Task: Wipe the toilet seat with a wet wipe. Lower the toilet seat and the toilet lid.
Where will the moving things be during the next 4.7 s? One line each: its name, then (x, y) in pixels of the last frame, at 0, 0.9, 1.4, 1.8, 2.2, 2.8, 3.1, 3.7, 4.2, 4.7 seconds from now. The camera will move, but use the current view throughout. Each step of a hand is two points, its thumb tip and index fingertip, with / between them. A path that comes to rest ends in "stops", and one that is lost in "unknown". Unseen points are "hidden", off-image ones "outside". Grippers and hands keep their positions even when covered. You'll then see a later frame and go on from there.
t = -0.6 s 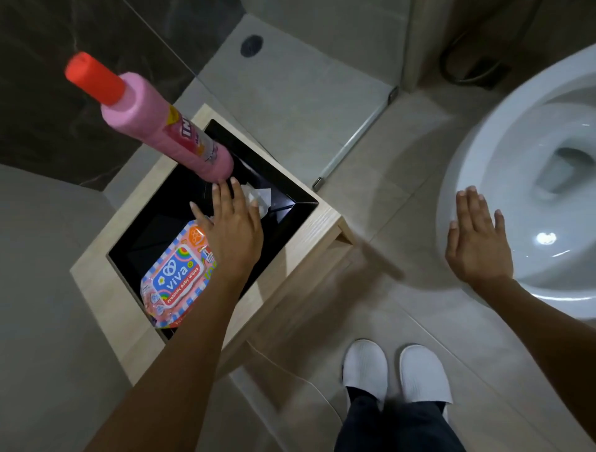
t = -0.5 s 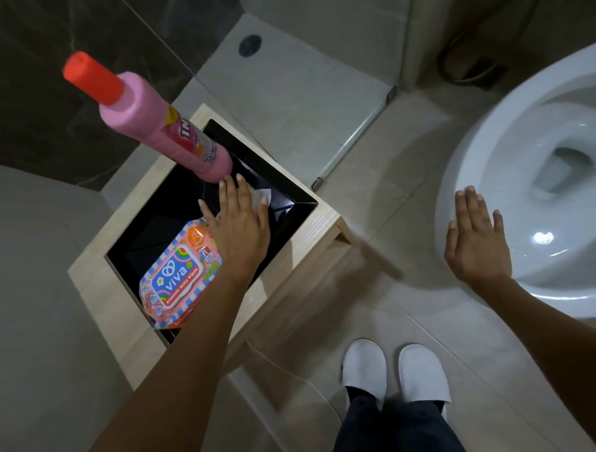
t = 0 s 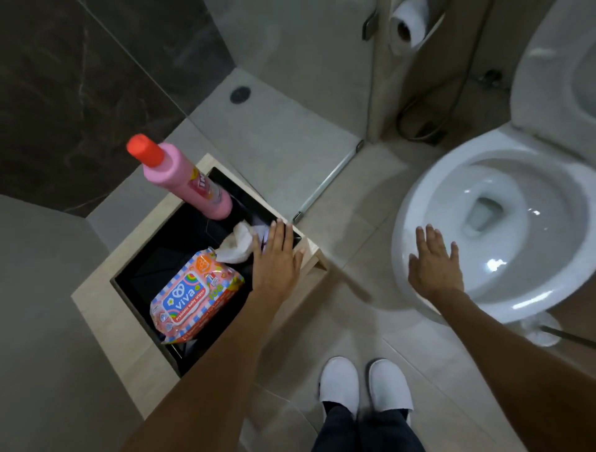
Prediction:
white toilet seat: (564, 86) (564, 86) (564, 86) (564, 86) outside outside (587, 137) (503, 212) (484, 225) (487, 223)
left hand: (296, 251)/(282, 242) outside outside outside outside outside outside (463, 253)/(488, 214) (411, 283)/(442, 253) (407, 280)/(434, 259)
right hand: (414, 254)/(423, 227) outside outside outside outside outside outside (523, 287)/(541, 263) (457, 320)/(481, 288) (449, 316)/(470, 288)

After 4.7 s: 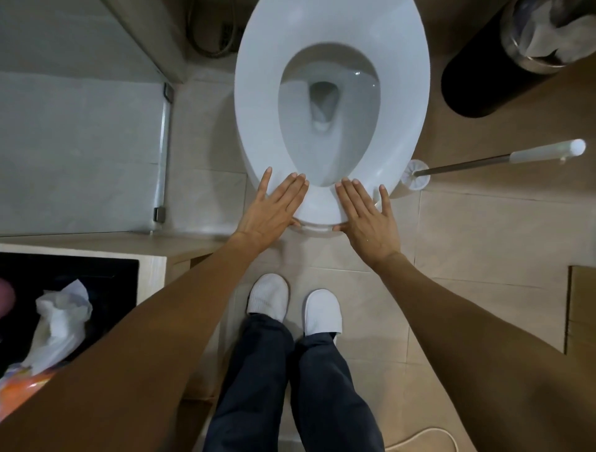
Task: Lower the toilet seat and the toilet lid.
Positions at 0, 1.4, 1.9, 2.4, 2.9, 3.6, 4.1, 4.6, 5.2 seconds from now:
white toilet seat: (331, 106) (327, 124) (327, 124) (327, 124) (327, 124) (327, 124) (327, 124) hidden hidden
white toilet lid: outside outside outside outside outside outside (353, 17) (335, 86) (333, 98)
left hand: (289, 217)/(299, 180) outside unknown

